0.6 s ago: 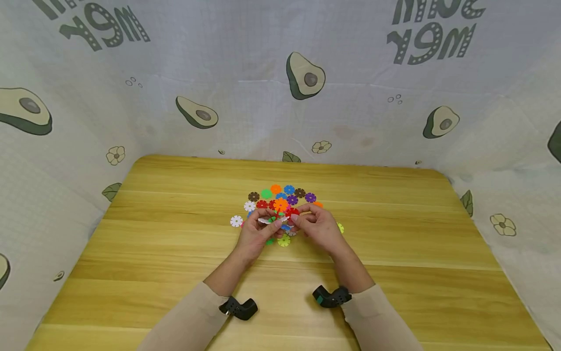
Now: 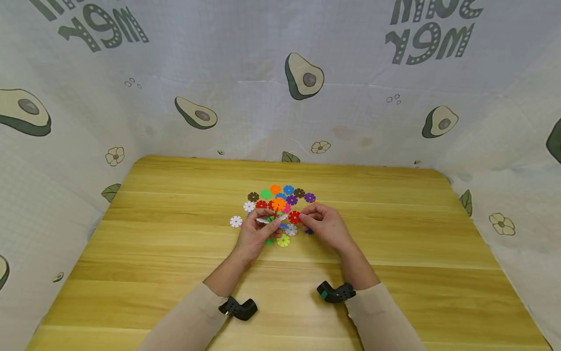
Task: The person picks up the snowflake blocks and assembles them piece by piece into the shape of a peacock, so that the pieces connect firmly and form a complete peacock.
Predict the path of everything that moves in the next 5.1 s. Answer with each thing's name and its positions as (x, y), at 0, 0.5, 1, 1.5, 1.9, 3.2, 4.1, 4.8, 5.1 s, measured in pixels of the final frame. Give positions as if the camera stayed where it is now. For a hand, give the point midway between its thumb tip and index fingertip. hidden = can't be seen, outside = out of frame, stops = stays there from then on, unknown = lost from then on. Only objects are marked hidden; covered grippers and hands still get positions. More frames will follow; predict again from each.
yellow snowflake block: (283, 240) (285, 239) (294, 211) (291, 213) (289, 214) (285, 208) (282, 206) (281, 206) (287, 213)
yellow snowflake block: (339, 228) (339, 228) (339, 228) (339, 228) (339, 228) (309, 216) (291, 218) (287, 220) (287, 229)
left hand: (287, 219) (285, 218) (288, 220) (287, 219) (286, 219) (284, 219) (281, 215) (277, 212) (281, 209)
right hand: (311, 217) (292, 239) (306, 212) (302, 217) (301, 218) (321, 222) (301, 223) (301, 229) (305, 226)

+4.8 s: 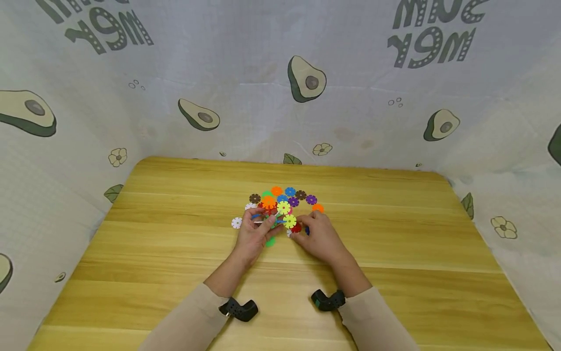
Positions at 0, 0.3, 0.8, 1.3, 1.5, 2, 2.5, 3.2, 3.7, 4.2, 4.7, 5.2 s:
multicolored snowflake block assembly: (273, 215) (275, 218) (277, 226) (278, 229) (278, 229) (277, 228) (277, 226) (282, 236) (281, 235) (280, 236) (281, 237) (281, 232)
red snowflake block: (297, 227) (298, 226) (295, 220) (291, 213) (291, 213) (289, 213) (286, 212) (298, 231) (295, 230) (295, 232) (296, 233) (295, 227)
yellow snowflake block: (283, 208) (289, 215) (288, 234) (290, 240) (290, 240) (290, 240) (282, 240) (286, 254) (284, 252) (284, 254) (284, 256) (286, 251)
yellow snowflake block: (289, 221) (288, 231) (276, 241) (277, 245) (277, 244) (276, 243) (271, 243) hidden hidden (273, 253) stops
white snowflake block: (289, 232) (289, 232) (289, 232) hidden hidden hidden (299, 231) (293, 215) (291, 213) (289, 216) (289, 218) (286, 215)
left hand: (279, 214) (283, 211) (291, 220) (294, 226) (295, 225) (294, 223) (288, 214) (302, 232) (300, 231) (300, 232) (300, 234) (298, 229)
right hand: (303, 230) (306, 228) (309, 224) (307, 211) (304, 213) (308, 211) (306, 233) (305, 213) (305, 212) (303, 216) (302, 218) (306, 213)

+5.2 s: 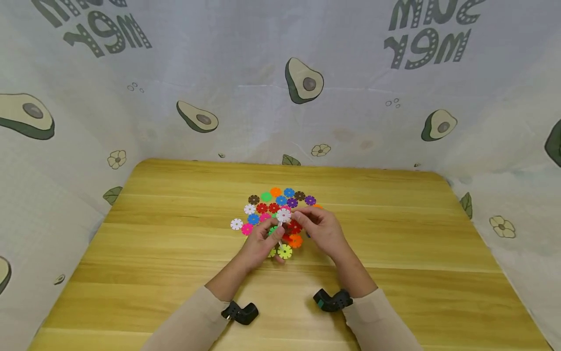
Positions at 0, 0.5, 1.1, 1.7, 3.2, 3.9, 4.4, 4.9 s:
red snowflake block: (294, 227) (282, 212) (274, 211) (274, 212) (275, 213) (271, 210) (270, 217) (271, 217)
yellow snowflake block: (285, 252) (285, 240) (296, 230) (296, 234) (297, 235) (294, 227) stops
yellow snowflake block: (272, 253) (273, 247) (292, 245) (290, 251) (292, 252) (292, 242) (298, 244) (297, 247)
white snowflake block: (284, 215) (268, 208) (260, 219) (262, 220) (263, 221) (257, 220) (260, 226) (261, 226)
red snowflake block: hidden (306, 221) (302, 217) (300, 209) (298, 212) (289, 207) stops
dark blue snowflake block: (306, 230) (306, 230) (306, 230) (306, 230) (306, 230) (305, 228) (300, 212) (300, 211)
left hand: (296, 230) (290, 219) (292, 224) (292, 226) (294, 227) (289, 222) (286, 220) (284, 219)
right hand: (305, 214) (317, 224) (316, 218) (314, 209) (310, 212) (311, 228) (314, 214) (315, 211)

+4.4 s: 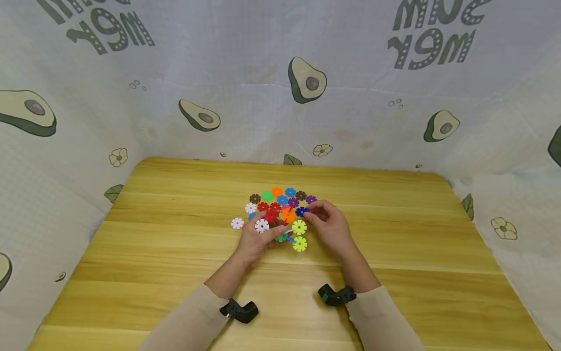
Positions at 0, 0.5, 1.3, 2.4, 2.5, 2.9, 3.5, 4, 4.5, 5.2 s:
multicolored snowflake block assembly: (281, 228) (281, 230) (281, 232) (279, 226) (278, 225) (276, 226) (275, 229) (274, 229) (275, 225) (272, 218)
red snowflake block: (272, 216) (273, 217) (274, 218) (276, 210) (279, 209) (277, 209) (279, 213) (277, 212) (276, 208) (267, 205)
yellow snowflake block: (299, 227) (299, 230) (300, 233) (296, 236) (291, 239) (287, 238) (280, 243) (277, 245) (284, 238) (289, 222)
yellow snowflake block: (299, 244) (299, 247) (299, 250) (288, 250) (279, 249) (277, 247) (269, 251) (268, 250) (274, 246) (285, 235)
white snowflake block: (261, 225) (262, 226) (263, 227) (264, 215) (266, 209) (266, 208) (268, 210) (268, 210) (264, 206) (253, 212)
red snowflake block: (292, 205) (292, 204) (292, 208) (301, 213) (304, 217) (301, 221) (297, 229) (295, 232) (298, 222) (287, 199)
dark blue snowflake block: (302, 212) (301, 211) (299, 213) (304, 221) (303, 226) (297, 230) (293, 236) (290, 240) (295, 231) (291, 203)
orange snowflake block: hidden hidden hidden (316, 214) (316, 215) (307, 210) (297, 220) (291, 224) (294, 214) (280, 196)
purple snowflake block: (311, 199) (311, 199) (311, 199) (311, 199) (311, 199) (311, 199) (311, 199) (311, 199) (311, 200) (307, 214)
right hand: (316, 214) (317, 211) (315, 213) (327, 214) (328, 215) (321, 212) (311, 219) (306, 223) (321, 210) (321, 215)

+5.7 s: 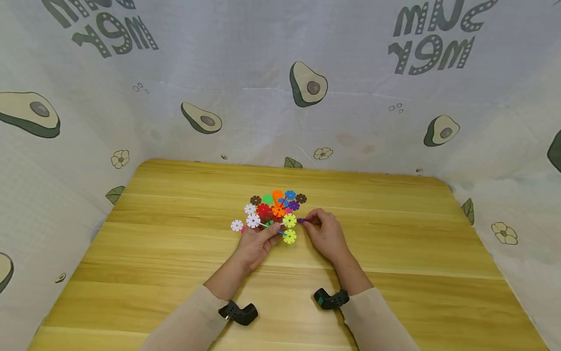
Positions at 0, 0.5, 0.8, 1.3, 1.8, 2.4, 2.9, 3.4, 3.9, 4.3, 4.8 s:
red snowflake block: (264, 211) (263, 210) (263, 211) (264, 211) (265, 211) (259, 213) (254, 213) (251, 212) (252, 212) stops
yellow snowflake block: (289, 221) (288, 220) (288, 222) (288, 225) (288, 224) (286, 218) (281, 215) stops
red snowflake block: (282, 201) hidden hidden hidden hidden (277, 199) (270, 197) (268, 196) (268, 196) (270, 197) (277, 200)
dark blue snowflake block: (288, 204) (286, 204) (287, 205) (288, 205) (288, 205) (283, 204) (277, 200) (275, 200) (275, 200) (276, 201) (282, 207)
orange snowflake block: (276, 199) (273, 199) (275, 200) (275, 200) (276, 201) (268, 201) (262, 199) (259, 198) (260, 198) (261, 198) (268, 200)
purple snowflake block: (302, 220) (299, 216) (299, 218) (299, 222) (299, 219) (294, 213) (290, 208) stops
purple snowflake block: (295, 205) (295, 205) (295, 205) (295, 205) (295, 205) (295, 214) (298, 218) (296, 221) stops
right hand: (315, 221) (313, 218) (312, 219) (312, 221) (310, 220) (306, 214) (308, 219) (305, 222) stops

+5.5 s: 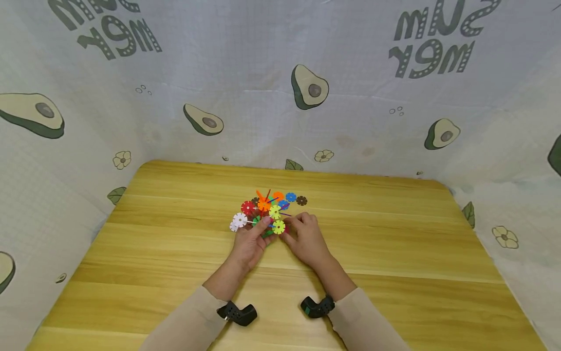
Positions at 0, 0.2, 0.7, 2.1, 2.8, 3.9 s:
red snowflake block: (248, 208) (248, 207) (259, 207) (261, 208) (260, 205) (251, 208)
yellow snowflake block: (275, 212) (275, 212) (282, 221) (281, 228) (279, 226) (277, 214)
yellow snowflake block: (278, 227) (277, 227) (280, 236) (278, 239) (275, 238) (281, 229)
white snowflake block: (240, 219) (240, 218) (248, 213) (249, 213) (247, 210) (243, 219)
red snowflake block: (267, 195) (269, 194) (281, 201) hidden hidden (269, 194)
dark blue snowflake block: (274, 200) (275, 200) (285, 207) (285, 211) (284, 210) (275, 200)
orange snowflake block: (259, 195) (261, 195) (275, 199) (276, 203) (276, 201) (262, 196)
purple snowflake block: (284, 206) (284, 208) (293, 219) (287, 233) (285, 236) (287, 209)
purple snowflake block: (287, 214) (285, 216) (292, 226) hidden hidden (287, 217)
pink snowflake block: (286, 229) (287, 230) (301, 211) (292, 223) (289, 221) (284, 204)
brown snowflake block: (302, 201) (302, 201) (302, 201) (302, 201) (302, 201) (300, 217)
right hand: (292, 229) (294, 230) (311, 210) (304, 220) (301, 221) (309, 219)

